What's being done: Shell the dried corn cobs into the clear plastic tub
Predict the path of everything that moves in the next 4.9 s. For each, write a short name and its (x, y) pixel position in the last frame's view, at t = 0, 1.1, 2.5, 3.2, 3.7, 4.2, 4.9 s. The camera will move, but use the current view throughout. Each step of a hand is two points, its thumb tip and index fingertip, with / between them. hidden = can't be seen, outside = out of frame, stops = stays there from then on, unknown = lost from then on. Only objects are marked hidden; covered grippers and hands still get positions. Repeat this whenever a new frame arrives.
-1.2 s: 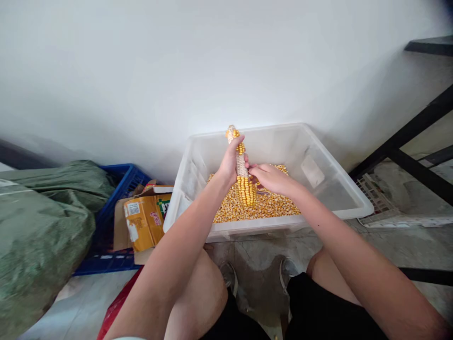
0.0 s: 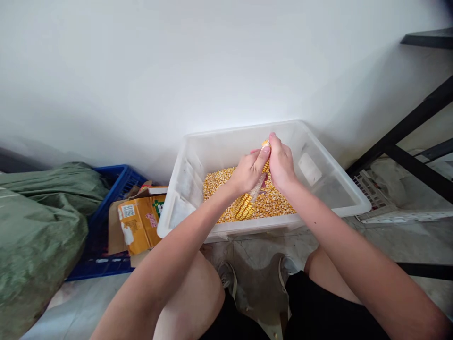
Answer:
dried corn cob: (256, 181) (257, 181) (253, 184) (258, 187) (256, 176) (259, 178) (263, 167)
left hand: (271, 148)/(271, 169) (275, 155)/(263, 169) (272, 149)/(264, 169) (268, 144)/(267, 166) (264, 144)/(265, 161) (267, 141)/(273, 164) (276, 174)/(268, 174)
right hand: (274, 130)/(265, 153) (274, 131)/(261, 150) (266, 137)/(262, 150) (269, 142)/(268, 150) (275, 135)/(272, 147) (278, 140)/(273, 150) (293, 134)/(290, 144)

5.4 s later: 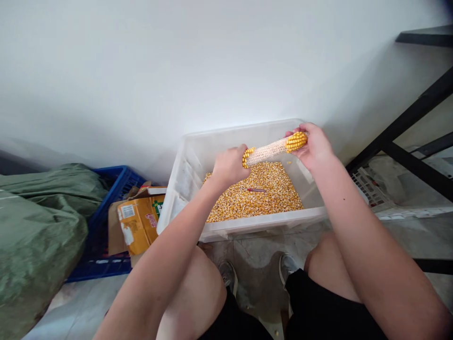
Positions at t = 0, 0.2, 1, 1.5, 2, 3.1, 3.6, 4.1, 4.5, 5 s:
dried corn cob: (263, 153) (259, 148) (246, 173) (246, 174) (244, 174) (230, 168) (229, 168) (231, 163) stops
red-handled screwdriver: (255, 190) (255, 190) (255, 190) (255, 190) (255, 190) (255, 190) (248, 190) (270, 152) (259, 152) (261, 155)
left hand: (245, 167)/(246, 157) (237, 159)/(241, 147) (247, 177)/(247, 175) (249, 180)/(246, 177) (247, 182)/(244, 177) (236, 175)/(231, 171) (235, 170)/(231, 166) (236, 165)/(235, 157) (238, 166)/(236, 160) (240, 166)/(235, 161)
right hand: (298, 123)/(298, 131) (285, 143)/(285, 138) (265, 185)/(267, 180) (265, 184)/(266, 179) (259, 182)/(256, 178) (265, 161)/(268, 168) (259, 196)/(260, 197) (271, 158)/(272, 158) (267, 152)/(269, 161) (266, 157)/(262, 156)

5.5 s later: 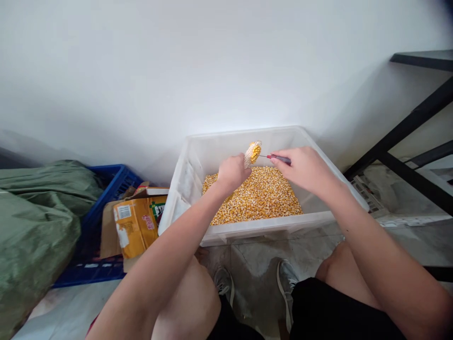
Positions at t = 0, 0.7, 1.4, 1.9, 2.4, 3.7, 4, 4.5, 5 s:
dried corn cob: (241, 168) (243, 174) (243, 174) (247, 173) (246, 174) (247, 174) (248, 174) stops
red-handled screwdriver: (273, 158) (274, 160) (275, 161) (276, 158) (282, 158) (286, 157) (291, 155) (289, 159) (293, 159)
left hand: (247, 170)/(243, 164) (254, 169)/(251, 168) (251, 169)/(249, 166) (257, 171)/(254, 169) (257, 173)/(254, 171) (259, 174)/(255, 171) (259, 176)/(256, 172) (259, 177)/(257, 174) (261, 179)/(259, 176)
right hand: (275, 160)/(270, 161) (275, 163)/(268, 160) (276, 165)/(274, 170) (275, 163)/(267, 158) (281, 162)/(272, 158) (284, 160)/(274, 154) (290, 158)/(280, 154) (288, 163)/(280, 164) (296, 165)/(289, 167)

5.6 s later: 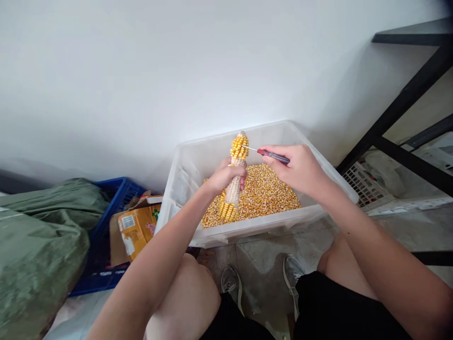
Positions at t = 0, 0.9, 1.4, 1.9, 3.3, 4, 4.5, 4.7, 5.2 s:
dried corn cob: (234, 178) (238, 181) (235, 180) (236, 178) (247, 194) (246, 191) stops
red-handled screwdriver: (268, 153) (271, 160) (272, 156) (280, 156) (274, 191) stops
left hand: (247, 177)/(244, 174) (249, 183)/(246, 179) (246, 180)/(245, 176) (248, 178)/(244, 176) (260, 167)/(265, 175) (262, 165)/(261, 180) (253, 172)/(262, 173) (255, 165)/(260, 171) (258, 162)/(258, 177)
right hand: (267, 159)/(257, 151) (273, 164)/(265, 161) (267, 160)/(258, 154) (279, 158)/(274, 161) (267, 157)/(266, 167) (265, 153)/(265, 163) (268, 153)/(267, 165) (267, 153)/(266, 165) (263, 154)/(263, 164)

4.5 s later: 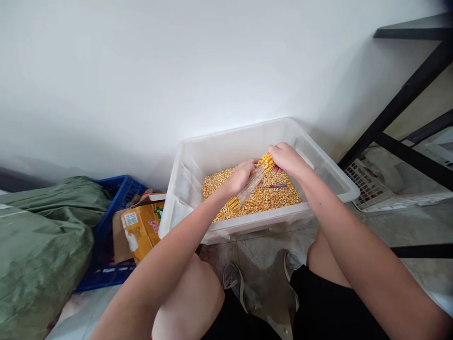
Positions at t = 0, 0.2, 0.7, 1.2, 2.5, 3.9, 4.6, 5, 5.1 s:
dried corn cob: (250, 186) (250, 184) (248, 185) (247, 186) (249, 187) (248, 186) (250, 170) (257, 154) (257, 154)
left hand: (256, 167)/(264, 168) (258, 160)/(263, 167) (261, 157)/(261, 172) (257, 156)/(260, 171) (262, 156)/(262, 179) (264, 160)/(265, 169) (258, 173)/(251, 165) (248, 176)/(244, 166) (241, 172)/(241, 162)
right hand: (270, 149)/(269, 160) (269, 149)/(268, 161) (265, 150)/(266, 160) (265, 150)/(264, 161) (265, 150)/(265, 159) (267, 145)/(264, 155) (261, 139)/(264, 145) (285, 128)/(283, 126) (285, 130)/(290, 121)

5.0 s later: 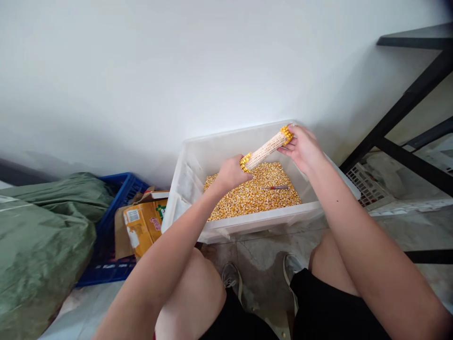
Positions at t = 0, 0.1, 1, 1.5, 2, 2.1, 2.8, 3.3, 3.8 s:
dried corn cob: (259, 155) (259, 155) (263, 173) (264, 176) (263, 178) (262, 177) (262, 176) (263, 182) (263, 181)
left hand: (250, 176)/(247, 167) (243, 172)/(243, 163) (242, 169)/(246, 166) (244, 181)/(246, 175) (238, 167)/(245, 167) (238, 166)/(246, 165) (237, 165)/(246, 164) (237, 171)/(247, 169) (237, 171)/(247, 168)
right hand: (288, 130)/(285, 128) (288, 132)/(293, 123) (255, 176)/(251, 171) (254, 182)/(254, 177) (252, 170)/(253, 177) (250, 168)/(251, 176) (252, 158)/(253, 170) (249, 166)/(257, 180) (247, 168)/(253, 177)

